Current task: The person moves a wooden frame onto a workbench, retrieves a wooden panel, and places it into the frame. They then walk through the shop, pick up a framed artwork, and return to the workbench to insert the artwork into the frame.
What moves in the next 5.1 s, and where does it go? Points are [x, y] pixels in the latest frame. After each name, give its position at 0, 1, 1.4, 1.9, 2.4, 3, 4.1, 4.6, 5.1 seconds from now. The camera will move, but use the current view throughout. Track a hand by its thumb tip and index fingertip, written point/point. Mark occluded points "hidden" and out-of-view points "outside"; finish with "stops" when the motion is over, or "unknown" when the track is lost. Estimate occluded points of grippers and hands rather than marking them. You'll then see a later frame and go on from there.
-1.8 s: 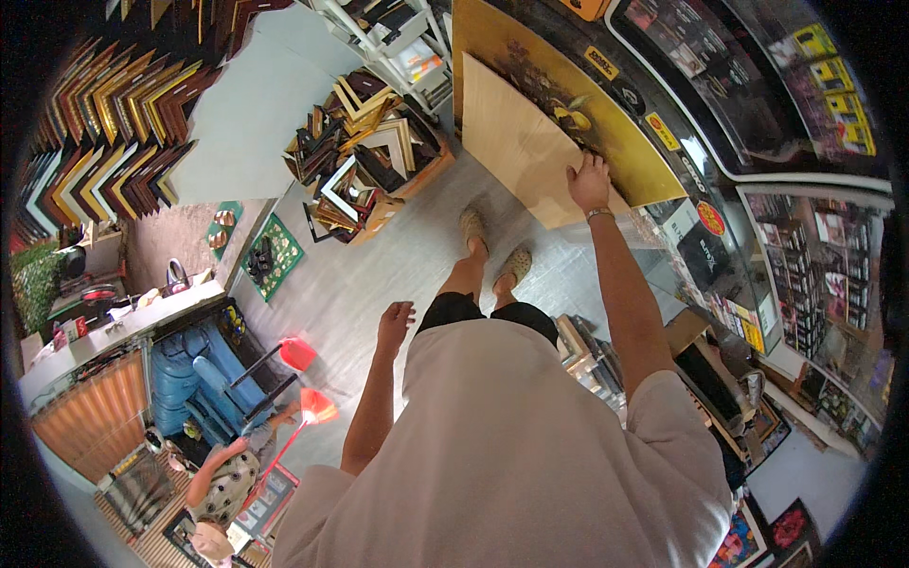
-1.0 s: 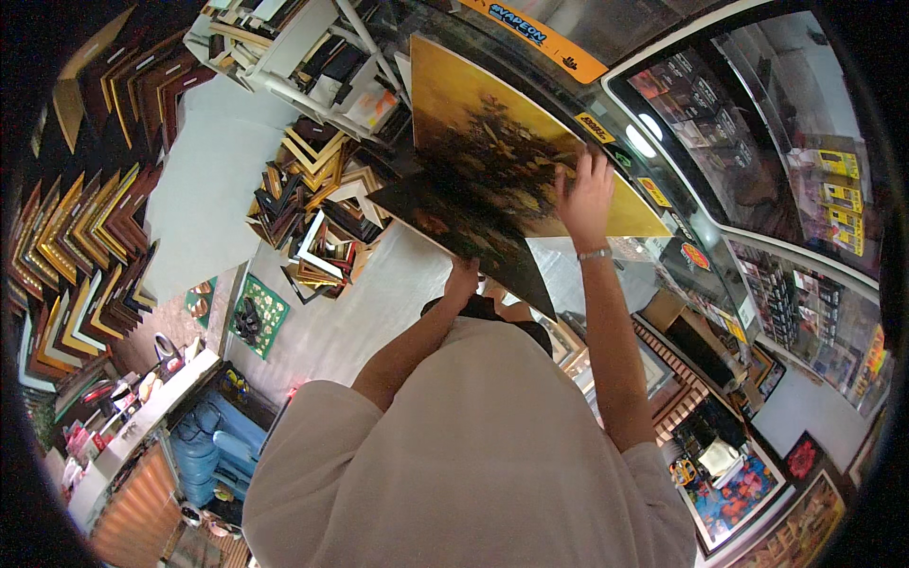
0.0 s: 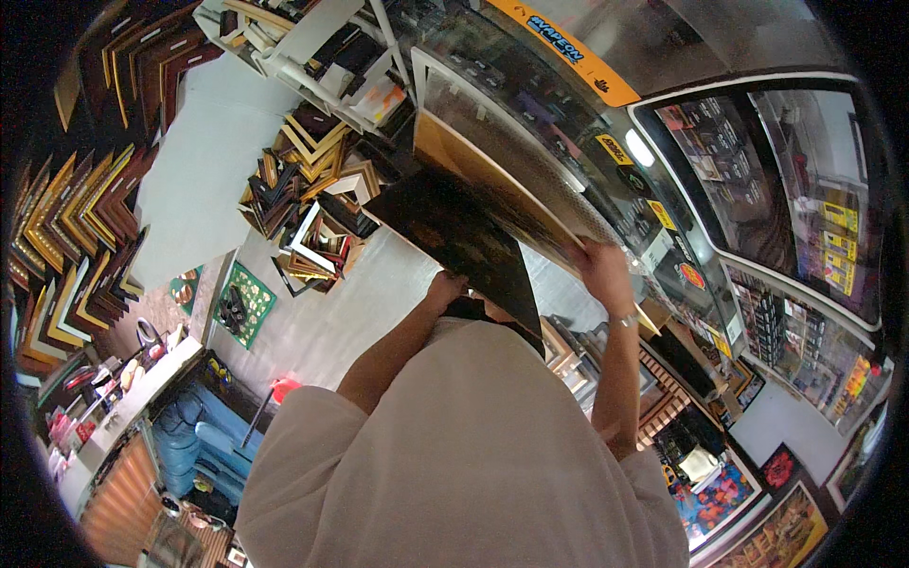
large yellow floral painting with plywood back: [508, 199] [679, 349] [693, 373] [686, 382] [564, 415] [305, 432] [136, 360] [85, 325] [64, 295]
smaller dark painting with plywood back: [462, 241] [486, 228] [509, 222] [508, 198] [508, 198] [508, 198] hidden hidden hidden
left hand: [466, 278]/[464, 280] [483, 228]/[483, 226] [495, 246]/[498, 241] [440, 342]/[435, 345] [436, 376]/[435, 373] [390, 433]/[397, 432] [265, 397]/[272, 398] [134, 357]/[137, 354] [45, 300]/[50, 291]
right hand: [573, 248]/[582, 250] [726, 415]/[730, 411] [734, 424]/[738, 421] [741, 433]/[744, 428] [637, 454]/[643, 443] [327, 486]/[339, 478] [113, 378]/[115, 374] [69, 342]/[70, 341] [56, 302]/[56, 299]

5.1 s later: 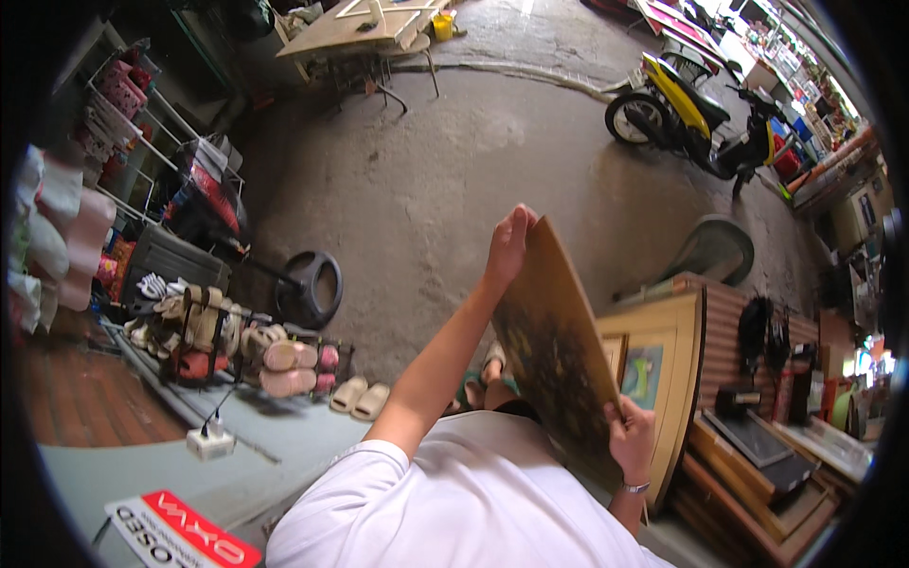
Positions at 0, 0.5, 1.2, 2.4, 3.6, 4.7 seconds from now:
large yellow floral painting with plywood back: [557, 341] [566, 170] [557, 31] outside outside outside
left hand: [516, 209]/[530, 229] [555, 80]/[550, 105] outside outside outside outside
right hand: [610, 406]/[612, 398] [628, 225]/[629, 231] [570, 143]/[564, 147] [573, 21]/[571, 22] outside outside

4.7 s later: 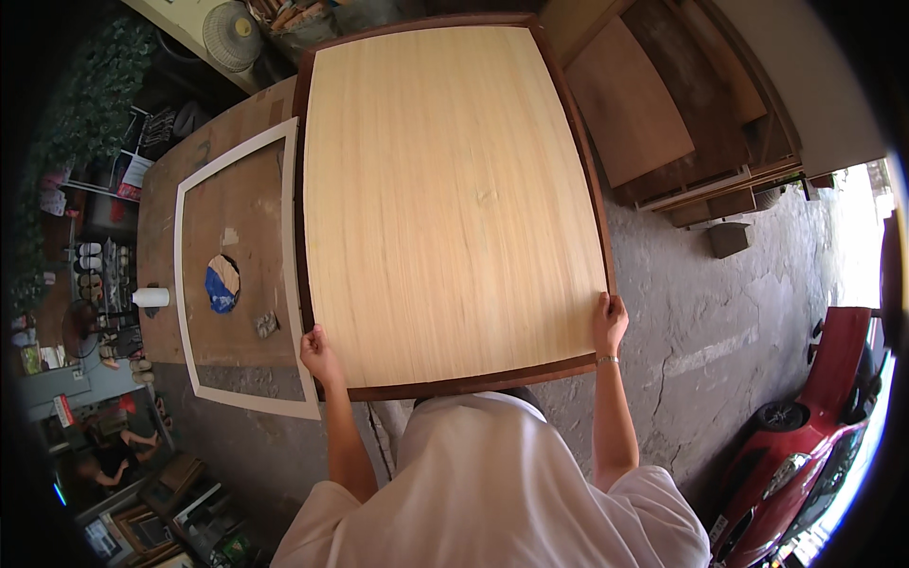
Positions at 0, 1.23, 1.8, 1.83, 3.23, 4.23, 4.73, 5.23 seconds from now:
large yellow floral painting with plywood back: [449, 202] [439, 191] [444, 220] [443, 217] [444, 198] [424, 197] [436, 209] [442, 174]
left hand: [316, 326]/[323, 336] [323, 309]/[327, 321] [334, 310]/[322, 312] [335, 310]/[322, 313] [354, 320]/[324, 315] [484, 336]/[448, 350] [491, 327]/[459, 346] [550, 195]/[523, 195]
right hand: [606, 293]/[605, 304] [595, 278]/[596, 290] [592, 282]/[601, 290] [592, 282]/[601, 289] [586, 291]/[596, 290] [708, 315]/[708, 315] [692, 261]/[692, 258] [649, 112]/[648, 112]

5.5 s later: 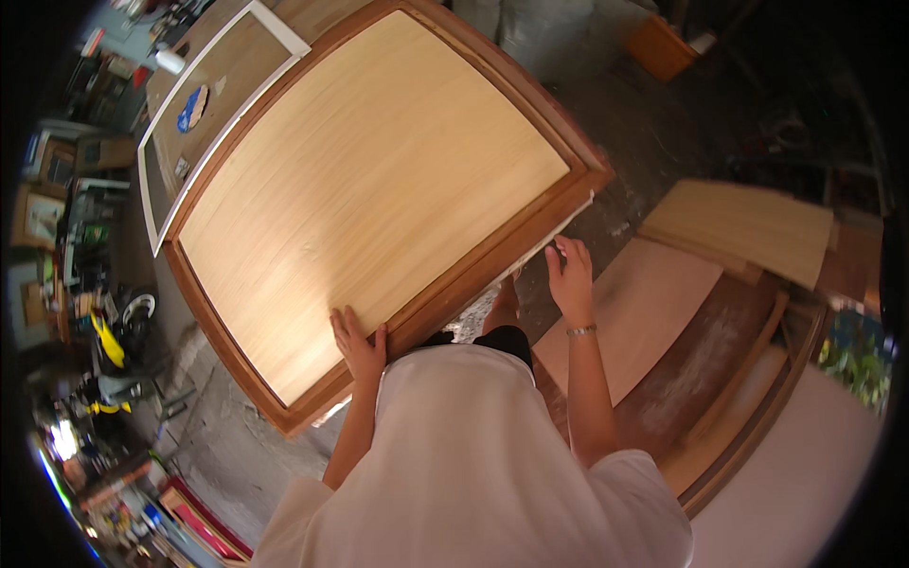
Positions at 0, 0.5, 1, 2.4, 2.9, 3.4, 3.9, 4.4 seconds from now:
left hand: [381, 326]/[346, 310] [389, 333]/[353, 359] [393, 325]/[358, 353] [450, 257]/[418, 259] [653, 173]/[646, 170] [601, 146]/[583, 168] [595, 78]/[578, 97] [627, 78]/[615, 88]
right hand: [551, 251]/[558, 239] [552, 182]/[558, 161] [555, 180]/[558, 161] [625, 256]/[623, 259] [679, 231]/[673, 240] [660, 243]/[660, 261] [707, 105]/[697, 123] [690, 182]/[682, 199]

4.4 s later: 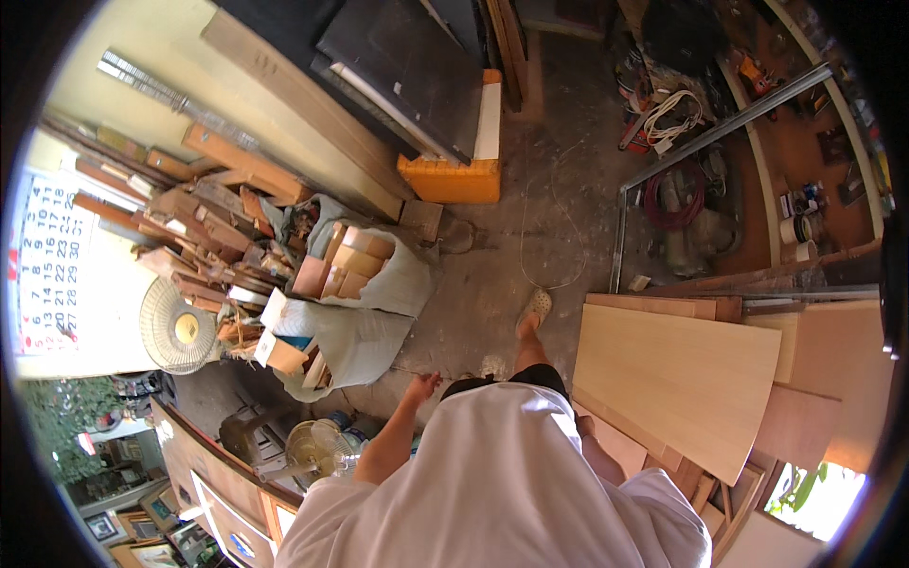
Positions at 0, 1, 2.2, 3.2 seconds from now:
left hand: [440, 372]/[441, 380] [487, 283]/[486, 291] [517, 118]/[517, 130] [529, 38]/[535, 41]
right hand: [571, 406]/[572, 425] [606, 288]/[608, 293] [618, 138]/[620, 145] [596, 47]/[598, 53]

